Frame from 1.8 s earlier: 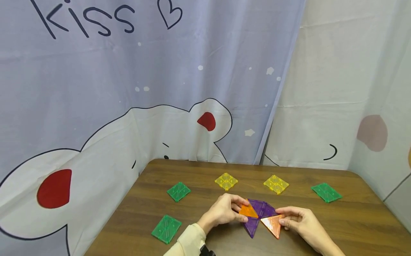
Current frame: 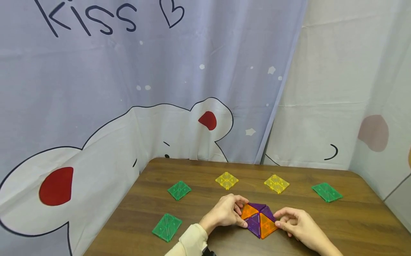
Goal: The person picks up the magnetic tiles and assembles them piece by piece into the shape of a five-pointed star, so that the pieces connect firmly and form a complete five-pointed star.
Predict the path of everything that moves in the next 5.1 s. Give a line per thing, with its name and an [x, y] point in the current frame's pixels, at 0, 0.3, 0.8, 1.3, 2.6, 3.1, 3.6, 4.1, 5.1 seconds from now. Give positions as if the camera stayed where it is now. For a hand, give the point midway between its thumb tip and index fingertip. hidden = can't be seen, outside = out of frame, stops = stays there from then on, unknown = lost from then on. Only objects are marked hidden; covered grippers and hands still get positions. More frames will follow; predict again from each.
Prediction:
green magnetic tile diamond: [327, 192] [327, 192] [327, 192] [327, 192] [327, 192] [327, 192] [318, 200] [307, 207] [290, 211]
left hand: [245, 213] [245, 214] [245, 217] [249, 217] [249, 218] [248, 217] [247, 219] [246, 219] [260, 200]
right hand: [271, 218] [270, 219] [270, 220] [273, 212] [331, 187] [324, 190] [316, 198] [309, 202] [288, 207]

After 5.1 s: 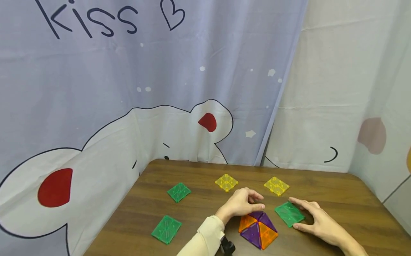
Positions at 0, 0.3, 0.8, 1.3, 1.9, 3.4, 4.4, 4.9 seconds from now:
green magnetic tile diamond: [290, 214] [286, 213] [282, 213] [281, 213] [282, 215] [281, 212] [274, 219] [274, 221]
left hand: [260, 202] [268, 206] [268, 210] [269, 210] [271, 206] [267, 202] [252, 220] [254, 219]

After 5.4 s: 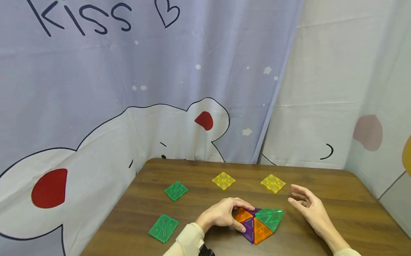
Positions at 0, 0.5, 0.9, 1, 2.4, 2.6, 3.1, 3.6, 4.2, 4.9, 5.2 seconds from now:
purple and orange magnetic tile pentagon: [253, 225] [252, 225] [252, 223] [252, 223] [249, 217] [249, 216] [240, 214] stops
green magnetic tile diamond: [270, 218] [268, 218] [265, 213] [265, 213] [256, 200] [256, 199] [252, 198] stops
yellow magnetic tile diamond: [273, 183] [273, 183] [273, 183] [273, 182] [294, 210] [294, 211] [289, 218] [290, 218] [292, 221] stops
left hand: [248, 218] [242, 219] [241, 219] [240, 219] [238, 217] [237, 217] [258, 204] [278, 206] [278, 217] [277, 221] [281, 216]
right hand: [287, 190] [278, 179] [270, 180] [270, 180] [286, 204] [283, 209] [286, 213] [291, 217] stops

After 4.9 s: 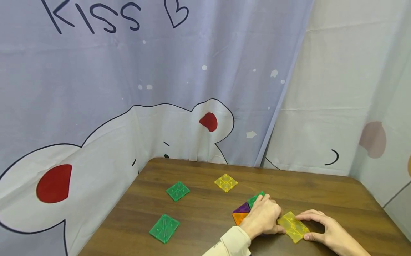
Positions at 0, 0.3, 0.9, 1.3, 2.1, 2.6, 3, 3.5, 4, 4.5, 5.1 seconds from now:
purple and orange magnetic tile pentagon: [242, 213] [242, 213] [242, 213] [242, 213] [242, 213] [242, 213] [242, 213] [242, 213] [255, 220] [256, 222] [262, 223]
yellow magnetic tile diamond: [293, 227] [294, 228] [297, 226] [296, 221] [290, 215] [288, 215] [286, 213] [284, 213] [276, 221] [275, 222] [280, 217]
left hand: [279, 226] [283, 221] [291, 216] [288, 214] [279, 208] [277, 207] [274, 202] [265, 196] [252, 216] stops
right hand: [296, 225] [295, 225] [294, 224] [295, 218] [294, 212] [295, 214] [293, 212] [293, 214] [286, 219] [281, 217] [287, 208]

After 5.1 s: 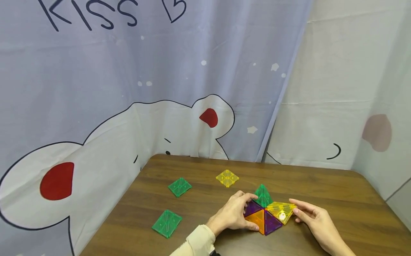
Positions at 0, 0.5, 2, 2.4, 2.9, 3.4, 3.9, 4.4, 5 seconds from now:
purple and orange magnetic tile pentagon: [263, 218] [273, 218] [277, 218] stops
yellow magnetic tile diamond: [281, 211] [285, 204] [287, 207] stops
yellow magnetic tile diamond: [227, 178] [227, 178] [226, 192] [223, 196] [222, 198] [224, 199] [223, 199] [222, 198] [226, 193]
left hand: [255, 211] [256, 213] [224, 196] [219, 195] [216, 195] [215, 197] [215, 197] [214, 192] [216, 184]
right hand: [289, 202] [292, 197] [269, 176] [232, 187] [227, 199] [226, 200] [227, 198] [228, 198] [234, 189]

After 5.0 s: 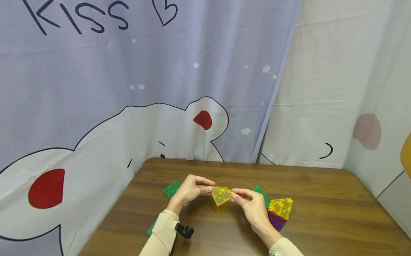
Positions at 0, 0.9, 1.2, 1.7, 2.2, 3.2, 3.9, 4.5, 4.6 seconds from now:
purple and orange magnetic tile pentagon: [276, 221] [276, 221] [276, 221] [276, 221] [276, 221] [250, 213] [254, 206] stops
green magnetic tile diamond: [263, 195] [263, 195] [263, 195] [263, 195] [263, 195] [252, 193] [264, 189] [268, 190] [268, 189]
yellow magnetic tile diamond: [281, 208] [281, 208] [281, 208] [281, 207] [280, 207] [270, 206] [276, 205] stops
yellow magnetic tile diamond: [222, 195] [225, 192] [227, 194] [228, 194] [236, 204] [240, 202] [246, 190] [249, 187] [249, 187]
left hand: [212, 187] [214, 185] [215, 186] [216, 187] [223, 195] [228, 197] [235, 197] [231, 189] [219, 181]
right hand: [230, 191] [234, 186] [235, 187] [251, 178] [279, 199] [268, 202] [271, 201] [272, 201] [273, 197]

